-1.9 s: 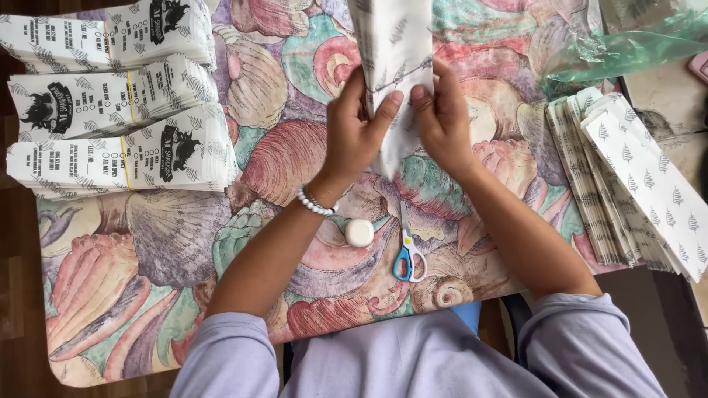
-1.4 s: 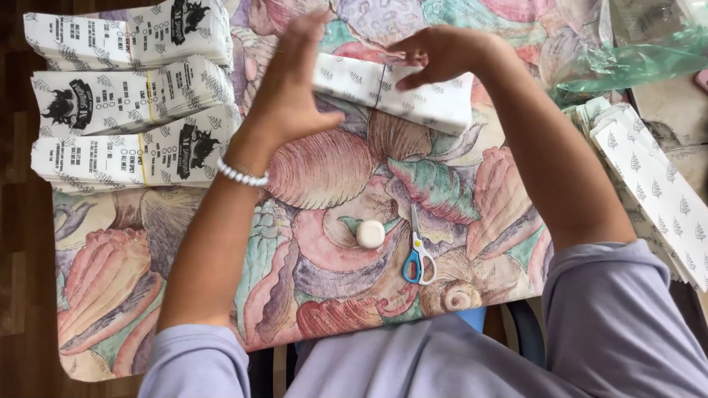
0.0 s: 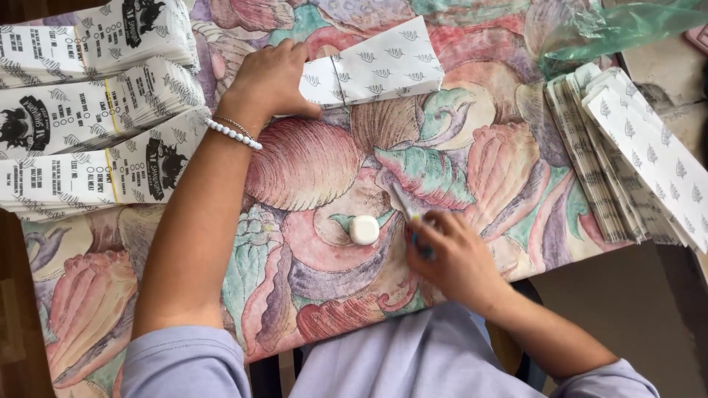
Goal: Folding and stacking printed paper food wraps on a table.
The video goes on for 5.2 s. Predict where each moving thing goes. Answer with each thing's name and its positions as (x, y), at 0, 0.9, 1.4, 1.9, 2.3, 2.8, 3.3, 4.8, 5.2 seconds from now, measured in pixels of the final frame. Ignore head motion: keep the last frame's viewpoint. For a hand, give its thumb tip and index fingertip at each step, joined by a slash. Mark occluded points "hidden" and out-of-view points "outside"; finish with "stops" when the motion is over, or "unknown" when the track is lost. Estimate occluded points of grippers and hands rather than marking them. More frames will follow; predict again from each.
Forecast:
blue and white scissors: (412, 219) (486, 95) stops
small white rounded case: (364, 229) (374, 213) (442, 137) stops
loose stack of leaf-print paper wraps: hidden hidden hidden (592, 170) (444, 245) (421, 216) (406, 243) (416, 237) (417, 236)
white printed paper wrap: hidden hidden hidden hidden hidden hidden (559, 177) (533, 143) (455, 141)
left hand: (321, 118)/(305, 57) (341, 144)/(339, 121) (335, 166)/(332, 141) (368, 185)/(348, 142) (365, 247)/(370, 242) (348, 227)/(335, 216) (342, 238)/(348, 239) (355, 265)/(349, 262) (355, 268)/(344, 267)
right hand: (408, 247)/(406, 226) (367, 234)/(372, 215) (577, 153)/(633, 106) (607, 173)/(591, 172) (400, 251)/(396, 246) (477, 198)/(515, 124) (590, 198)/(592, 218) (631, 153)/(609, 134) (505, 128)/(512, 120)

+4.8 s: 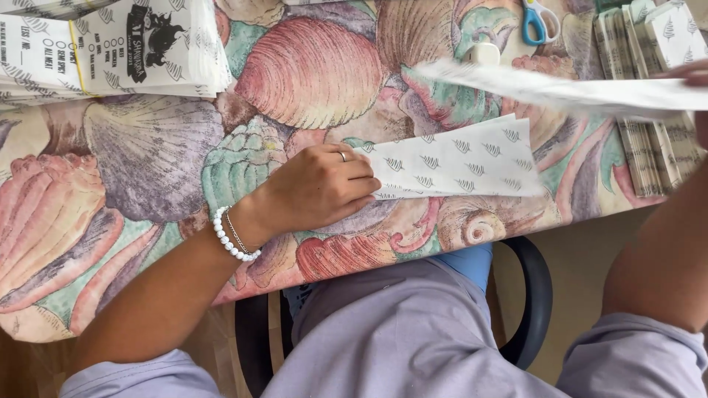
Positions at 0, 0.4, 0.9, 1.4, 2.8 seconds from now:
loose stack of leaf-print paper wraps: (448, 164) (449, 164) (441, 175) (442, 185) (452, 160)
white printed paper wrap: (570, 88) (491, 73) (519, 69) (469, 138) hidden
white printed paper wrap: hidden hidden hidden (677, 72) (694, 79)
left hand: (373, 195)/(366, 191) (372, 199)/(359, 197) (370, 199)/(367, 191) (372, 176)/(380, 169) (378, 189)/(386, 180)
right hand: (682, 99)/(659, 78) (552, 57)/(562, 47) (599, 48)/(602, 27) (535, 137)/(529, 111) (693, 115)/(686, 111)

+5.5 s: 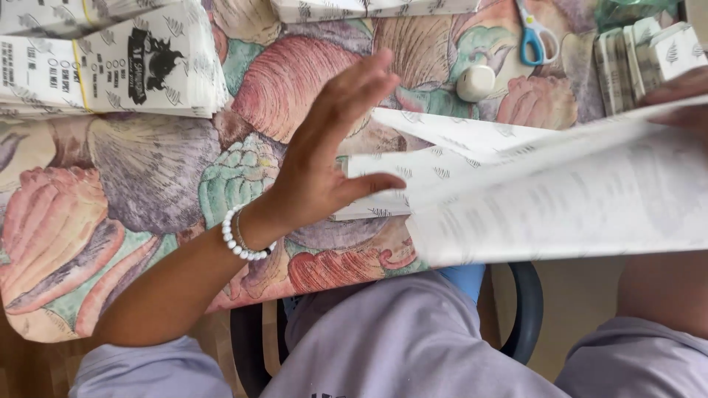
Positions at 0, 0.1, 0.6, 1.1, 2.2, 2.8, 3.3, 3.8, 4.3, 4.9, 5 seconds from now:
loose stack of leaf-print paper wraps: (415, 182) (415, 182) (415, 182) (426, 152) (435, 198) (524, 33) (508, 115) (493, 152) (480, 162) (427, 186) (391, 211)
white printed paper wrap: hidden (565, 150) (515, 133) hidden hidden hidden hidden hidden hidden hidden hidden
left hand: (408, 181)/(390, 95) (403, 148)/(406, 114) (394, 80)/(415, 70) (438, 121)/(447, 72) (365, 216)/(396, 145) (452, 171)/outside (465, 179)/(415, 110) (482, 195)/(447, 152) (458, 218)/(441, 206) (433, 286)/(387, 178) (419, 247)/(406, 174)

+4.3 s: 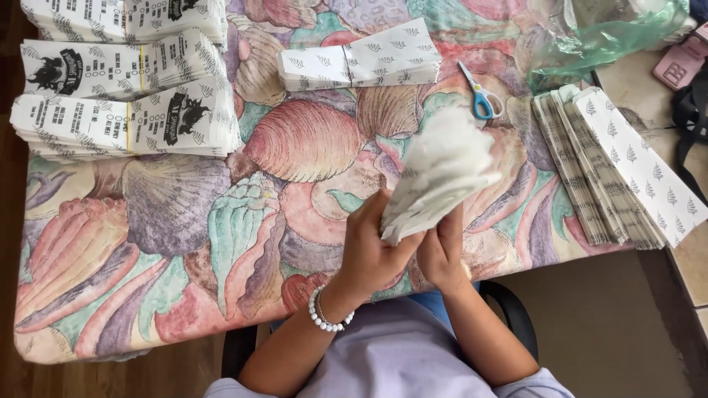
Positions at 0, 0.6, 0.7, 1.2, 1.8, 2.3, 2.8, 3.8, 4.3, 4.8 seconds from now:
loose stack of leaf-print paper wraps: (434, 177) (397, 200) (366, 214) (381, 209) (383, 205) (383, 207) (378, 209) (378, 206) (377, 197) (375, 204)
left hand: (419, 221)/(405, 212) (393, 261)/(357, 184) (381, 233)/(374, 184) (345, 208)/(352, 228) (337, 205)/(335, 230) (343, 217)/(342, 200) (336, 218)/(346, 214) (344, 217)/(336, 195) (354, 236)/(336, 189) (356, 223)/(343, 189)
right hand: (432, 210)/(420, 191) (409, 215)/(389, 207) (390, 228)/(379, 226) (395, 225)/(413, 215) (418, 222)/(429, 207) (418, 219)/(431, 199) (412, 221)/(426, 203) (420, 214)/(435, 193) (420, 208)/(436, 190) (420, 212)/(442, 192)

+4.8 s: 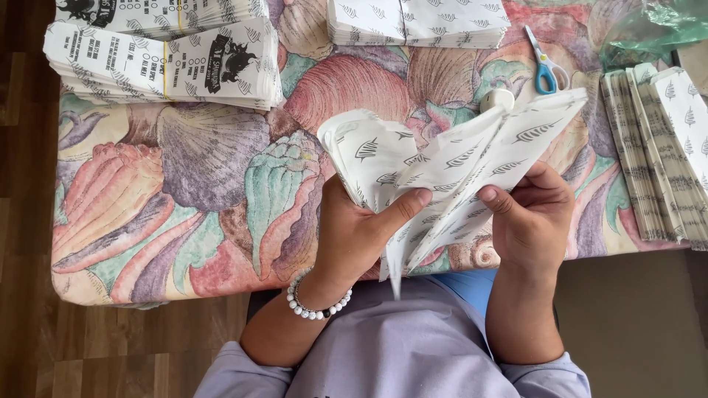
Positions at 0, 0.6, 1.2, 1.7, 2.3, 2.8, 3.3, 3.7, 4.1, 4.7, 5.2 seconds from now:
loose stack of leaf-print paper wraps: (437, 177) (439, 172) (431, 179) (400, 178) (426, 185) (432, 184) (437, 176) (445, 172) (439, 165) (430, 189) (429, 179)
left hand: (424, 194)/(410, 157) (414, 185)/(403, 148) (432, 205)/(413, 143) (402, 175)/(389, 142) (423, 191)/(405, 134) (400, 184)/(428, 177) (380, 188)/(385, 217) (397, 185)/(379, 199) (448, 210)/(419, 162) (387, 222)/(385, 169) (376, 213)/(386, 174)
right hand: (479, 190)/(505, 170) (476, 195)/(493, 179) (489, 190)/(491, 183) (574, 179)/(597, 164) (468, 182)/(497, 152) (468, 186)/(489, 165) (466, 174)/(489, 157) (483, 175)/(493, 164) (442, 199)/(443, 164) (418, 177)/(398, 159) (420, 219)/(414, 193)

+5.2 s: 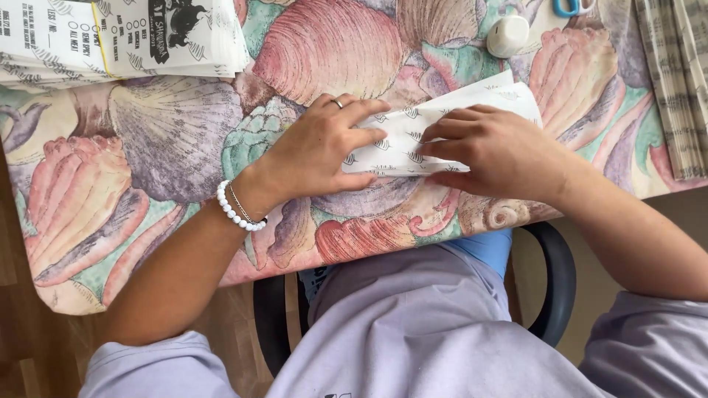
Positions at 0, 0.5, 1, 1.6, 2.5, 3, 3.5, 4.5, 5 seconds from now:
left hand: (375, 181)/(382, 135) (380, 177)/(383, 136) (380, 172)/(383, 143) (380, 171)/(378, 153) (350, 149)/(352, 174) (379, 179)/(358, 150) (379, 180)/(363, 151) (363, 187)/(395, 159) (364, 186)/(392, 160)
right hand: (425, 184)/(416, 154) (421, 172)/(421, 154) (421, 169)/(422, 161) (406, 153)/(431, 157) (428, 157)/(426, 150) (448, 181)/(421, 99) (452, 179)/(407, 104) (472, 159)/(479, 164) (511, 154)/(498, 149)

